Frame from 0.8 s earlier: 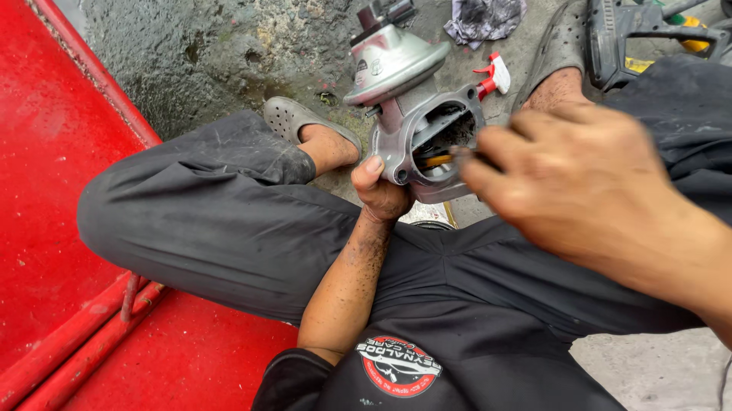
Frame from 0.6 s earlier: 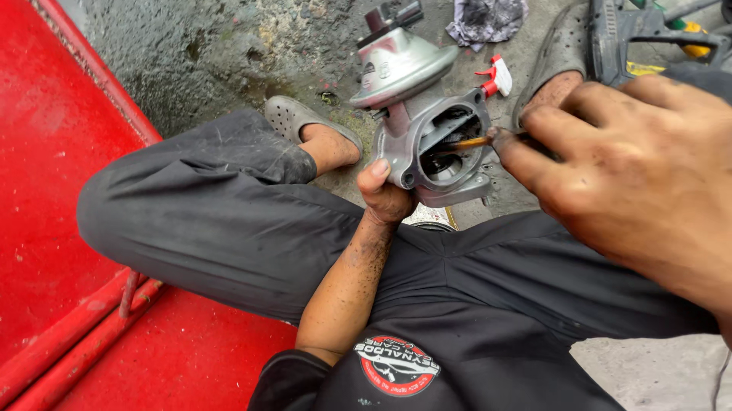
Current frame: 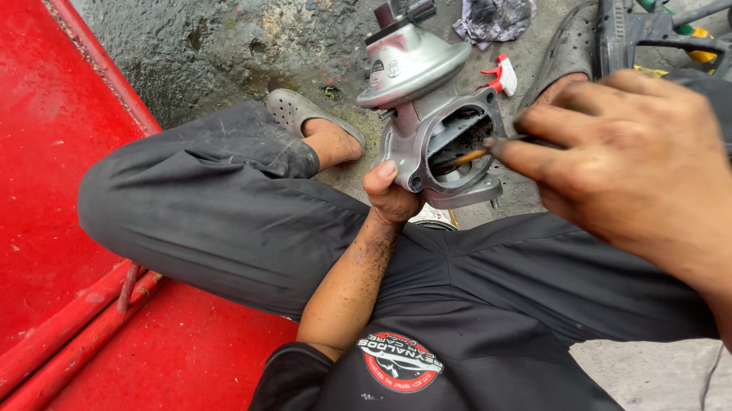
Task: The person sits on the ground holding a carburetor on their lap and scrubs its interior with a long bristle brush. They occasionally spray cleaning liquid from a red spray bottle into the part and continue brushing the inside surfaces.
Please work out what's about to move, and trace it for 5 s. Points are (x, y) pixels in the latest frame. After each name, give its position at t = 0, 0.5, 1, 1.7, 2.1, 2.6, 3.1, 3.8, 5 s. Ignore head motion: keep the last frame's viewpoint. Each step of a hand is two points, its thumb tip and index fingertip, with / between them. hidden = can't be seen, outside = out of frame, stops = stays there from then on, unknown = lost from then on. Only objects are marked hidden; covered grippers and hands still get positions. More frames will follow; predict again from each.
silver metal carburetor: (432, 114) (439, 121) (434, 120) (426, 115) (441, 116) (445, 113) (442, 115) (444, 124) (437, 127)
long yellow-handled brush: (488, 150) (498, 144) (503, 140) (494, 144) (482, 153) (488, 146) (500, 146) (504, 165) (476, 160)
left hand: (384, 163)/(423, 127) (392, 173)/(429, 131) (387, 172)/(428, 138) (379, 173)/(410, 100) (394, 176)/(430, 106) (396, 173)/(434, 117) (393, 172)/(426, 103) (413, 184)/(447, 116) (404, 182)/(433, 112)
right hand: (543, 177)/(514, 152) (536, 169)/(501, 142) (525, 154)/(506, 138) (544, 159)/(520, 142) (537, 153)/(508, 138) (554, 154)/(525, 143) (567, 159)/(544, 138) (518, 192)/(490, 153) (516, 192)/(494, 159)

